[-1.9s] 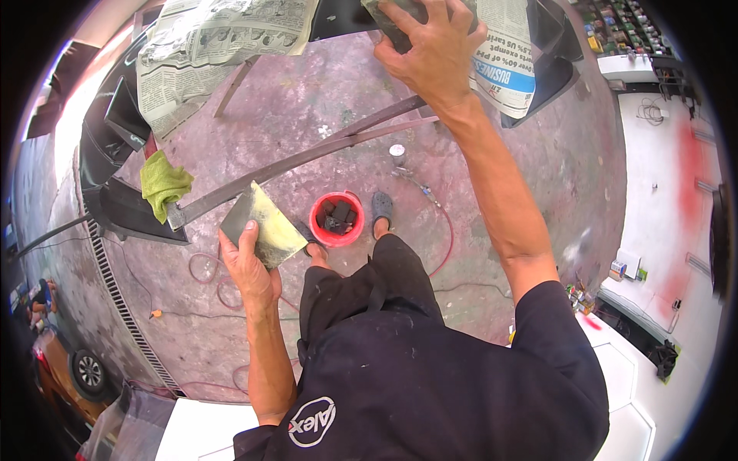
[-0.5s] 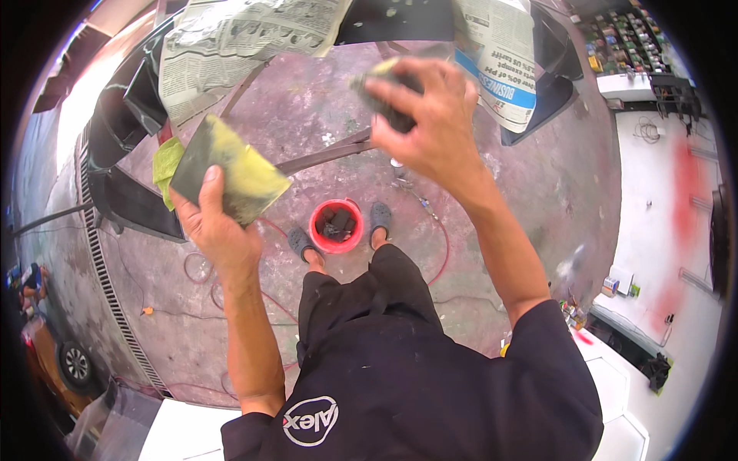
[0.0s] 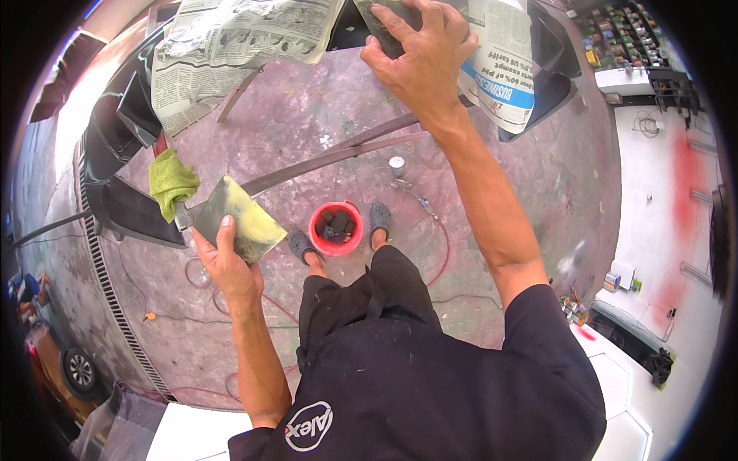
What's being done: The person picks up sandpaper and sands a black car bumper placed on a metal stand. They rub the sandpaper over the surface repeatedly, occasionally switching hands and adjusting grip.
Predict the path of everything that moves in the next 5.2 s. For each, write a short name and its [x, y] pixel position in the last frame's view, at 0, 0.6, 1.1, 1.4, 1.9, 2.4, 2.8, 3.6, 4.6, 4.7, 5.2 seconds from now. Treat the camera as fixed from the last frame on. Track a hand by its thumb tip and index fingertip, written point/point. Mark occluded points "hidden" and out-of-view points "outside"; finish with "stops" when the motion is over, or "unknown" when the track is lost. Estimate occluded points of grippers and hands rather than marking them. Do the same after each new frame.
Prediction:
gray square sheet with yellow putty smears: [236, 220] [244, 221] [247, 224] [248, 226] [250, 225] [253, 226] [255, 226] [322, 211] [355, 197] [351, 199] [289, 265]
dark square sheet with yellow-coated edge: [398, 21] [398, 23] [398, 20] [400, 22] [402, 22] [406, 13] [406, 14] [404, 227] [465, 157] [441, 133] [428, 156]
left hand: [225, 218]/[214, 201] [231, 218]/[220, 203] [234, 221]/[222, 205] [236, 223]/[222, 207] [238, 225]/[224, 208] [240, 224]/[230, 210] [243, 222]/[232, 206] [314, 205]/[307, 180] [348, 191]/[336, 171] [345, 194]/[332, 171] [281, 262]/[265, 236]
right hand: [374, 45]/[379, 11] [374, 46]/[373, 10] [376, 44]/[371, 7] [377, 44]/[371, 9] [379, 42]/[374, 9] [382, 39]/[380, 4] [387, 35]/outside [412, 248]/[399, 221] [461, 164]/[462, 136] [442, 144]/[449, 102] [365, 93]/[385, 43]

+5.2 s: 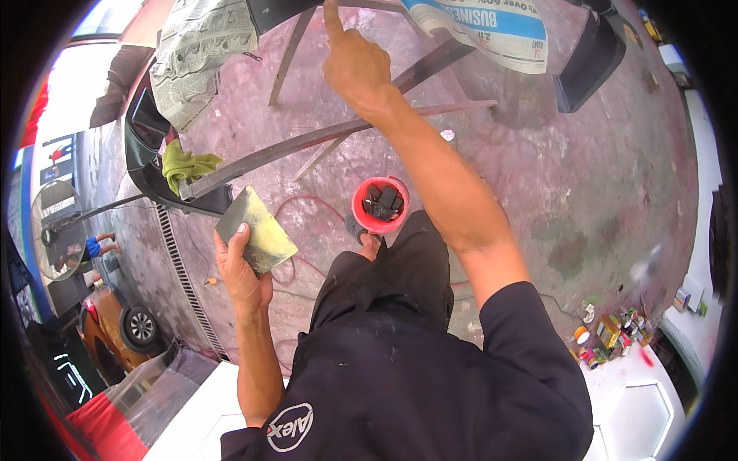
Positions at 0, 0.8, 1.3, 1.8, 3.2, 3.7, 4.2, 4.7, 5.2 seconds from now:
gray square sheet with yellow putty smears: [255, 230] [285, 203] [289, 217] [239, 257] [283, 395] [272, 394] [293, 371] hidden hidden
dark square sheet with yellow-coated edge: [404, 112] [392, 156] [344, 215] [302, 269] [272, 374] [272, 381] [316, 378] [431, 378] [530, 417]
left hand: [244, 227]/[236, 205] [271, 198]/[266, 179] [274, 209]/[285, 200] [231, 256]/[228, 227] [267, 393]/[268, 381] [262, 390]/[263, 383] [288, 376]/[290, 368] [361, 378]/[360, 372] [334, 370]/[329, 365]
right hand: [333, 60]/[337, 7] [404, 142]/[405, 132] [315, 242]/[309, 218] [316, 293]/[285, 288] [251, 373]/[257, 360] [284, 384]/[275, 383] [321, 384]/[326, 372] [439, 385]/[442, 373] [496, 403]/[494, 396]

